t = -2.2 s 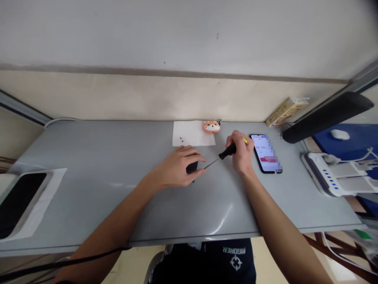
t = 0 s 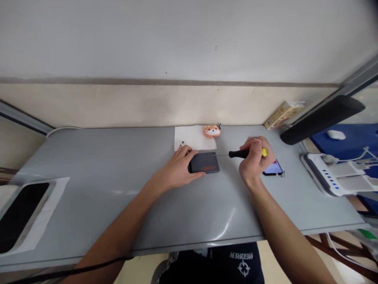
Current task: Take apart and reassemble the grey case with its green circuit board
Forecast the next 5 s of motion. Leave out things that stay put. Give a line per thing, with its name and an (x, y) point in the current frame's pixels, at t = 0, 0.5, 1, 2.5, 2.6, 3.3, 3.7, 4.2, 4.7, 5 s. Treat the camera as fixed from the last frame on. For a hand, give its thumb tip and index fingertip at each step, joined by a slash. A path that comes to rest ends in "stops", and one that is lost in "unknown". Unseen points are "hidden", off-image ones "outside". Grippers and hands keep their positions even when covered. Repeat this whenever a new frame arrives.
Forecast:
black and yellow screwdriver: (239, 154) (225, 159) (236, 156) (226, 164) (224, 163) (231, 151) (223, 159) (229, 152) (230, 148) (232, 147)
grey case cover with orange lettering: (204, 163) (215, 161) (226, 157) (230, 161) stops
grey case base tray: (204, 168) (191, 167) (192, 166) (197, 166) (196, 167) (198, 167) (195, 166) (197, 166) (195, 166) (193, 165)
green circuit board: hidden (195, 162) (198, 161) (202, 162) (204, 162) (203, 161) (201, 162) (202, 161) (200, 163) (197, 161)
tiny black screw: hidden hidden hidden (207, 181) (205, 181) (201, 174) hidden hidden hidden hidden
left hand: (204, 176)/(202, 155) (194, 175)/(200, 153) (191, 175)/(197, 156) (199, 165)/(199, 164) (203, 172)/(204, 170) (205, 170)/(203, 171) (199, 165)/(198, 166) (203, 170)/(202, 171) (201, 158)/(201, 159) (202, 142)/(200, 143)
right hand: (253, 141)/(239, 154) (232, 143)/(225, 158) (244, 138)/(238, 153) (229, 143)/(228, 158) (228, 143)/(226, 157) (242, 134)/(234, 147) (227, 142)/(224, 155) (240, 135)/(232, 146) (243, 133)/(234, 142) (244, 135)/(236, 142)

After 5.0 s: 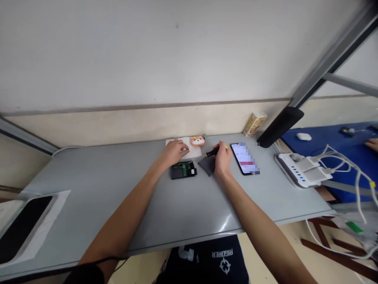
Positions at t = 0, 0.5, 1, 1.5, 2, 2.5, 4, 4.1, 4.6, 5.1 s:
black and yellow screwdriver: (212, 153) (208, 153) (180, 153) (184, 154) (183, 155) (177, 147) stops
left hand: (189, 151)/(188, 152) (173, 158)/(175, 160) (173, 163)/(176, 167) stops
right hand: (221, 142)/(215, 149) (217, 143)/(211, 151) (183, 139)/(186, 150) (188, 141)/(190, 152) (186, 142)/(189, 152) (183, 135)/(176, 135) (184, 133)/(179, 140) (186, 133)/(179, 142) (190, 134)/(181, 143) (189, 133)/(181, 143)

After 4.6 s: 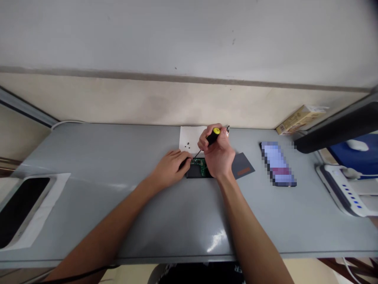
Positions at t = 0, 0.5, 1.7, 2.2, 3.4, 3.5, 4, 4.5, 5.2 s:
black and yellow screwdriver: (207, 143) (205, 144) (206, 144) (208, 144) (222, 139) (238, 136) (289, 142) (242, 161) (233, 160)
grey case cover with orange lettering: (242, 166) (242, 166) (242, 166) (242, 166) (242, 166) (242, 166) (242, 166) (232, 170) (223, 165)
green circuit board: (202, 166) (202, 166) (201, 165) (202, 165) (202, 166) (202, 165) (202, 165) (203, 165) (210, 191)
left hand: (190, 161)/(192, 161) (191, 161)/(192, 161) (190, 160)/(192, 161) (190, 160)/(192, 161) (192, 157)/(191, 159) (195, 152)/(193, 154) (211, 146)/(207, 145) (206, 175)/(209, 157) (211, 203)/(218, 182)
right hand: (226, 125)/(209, 136) (225, 124)/(209, 137) (222, 125)/(209, 137) (225, 125)/(210, 137) (255, 121)/(232, 131) (274, 120)/(250, 128) (329, 135)/(304, 137) (235, 162)/(233, 158) (227, 157)/(225, 155)

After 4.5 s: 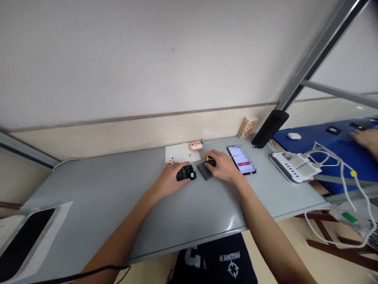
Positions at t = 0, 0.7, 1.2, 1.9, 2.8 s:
grey case cover with orange lettering: (206, 170) (200, 168) stops
green circuit board: (186, 172) (193, 190) (191, 189) (191, 189) (195, 189)
left hand: (189, 179)/(189, 165) (195, 200)/(197, 181) (170, 171)/(173, 172) (169, 170)/(172, 172) (190, 190)/(192, 187)

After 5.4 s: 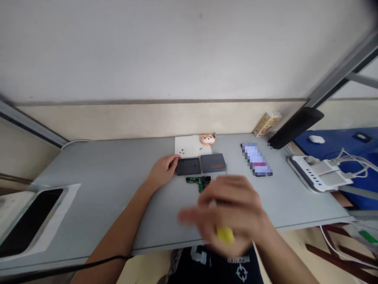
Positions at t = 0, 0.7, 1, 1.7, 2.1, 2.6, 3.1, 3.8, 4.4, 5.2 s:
black and yellow screwdriver: (225, 234) (220, 158) (220, 158) (221, 157) (223, 156) (225, 156) (225, 157) (224, 156) (222, 156) (214, 189)
grey case cover with orange lettering: (213, 163) (209, 161) (209, 161) (210, 162) (211, 161) (212, 161) (212, 162) (212, 161) (210, 161) (211, 155)
right hand: (202, 205)/(187, 203) (212, 157)/(210, 154) (212, 158)/(210, 155) (214, 156)/(211, 155) (216, 155)/(213, 155) (217, 157)/(213, 155) (217, 158)/(214, 156) (217, 157)/(213, 155) (215, 155)/(212, 155) (204, 195)/(203, 186)

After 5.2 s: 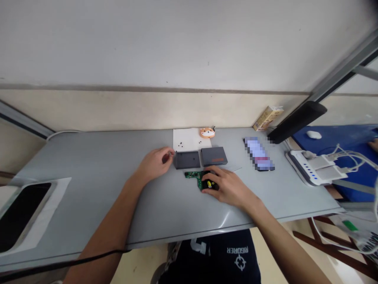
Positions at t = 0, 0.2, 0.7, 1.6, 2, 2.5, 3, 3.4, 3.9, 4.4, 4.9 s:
black and yellow screwdriver: (214, 184) (209, 156) (201, 160) (202, 159) (202, 160) (233, 128) (220, 135) (219, 136) (219, 136) (219, 138) (214, 141)
green circuit board: (201, 179) (195, 152) (190, 157) (190, 156) (190, 157) (193, 155) stops
tiny black screw: (199, 143) (199, 143) (199, 143) (199, 143) (199, 143) (199, 143) (199, 143) (199, 141) (195, 141) (194, 147) (191, 153)
left hand: (171, 157)/(174, 156) (172, 158)/(175, 157) (174, 157)/(177, 155) (175, 156)/(177, 155) (175, 157)/(177, 154) (193, 158)/(196, 149) (192, 165)/(194, 149) (192, 165)/(195, 150) (192, 165)/(196, 152) (193, 159)/(192, 150) (189, 153)/(189, 155)
right hand: (204, 190)/(203, 181) (201, 163)/(199, 156) (194, 165)/(193, 159) (193, 164)/(194, 158) (193, 167)/(194, 159) (253, 112)/(233, 124) (227, 125)/(220, 134) (228, 124)/(220, 134) (231, 125)/(220, 134) (230, 124)/(221, 135) (224, 126)/(215, 138)

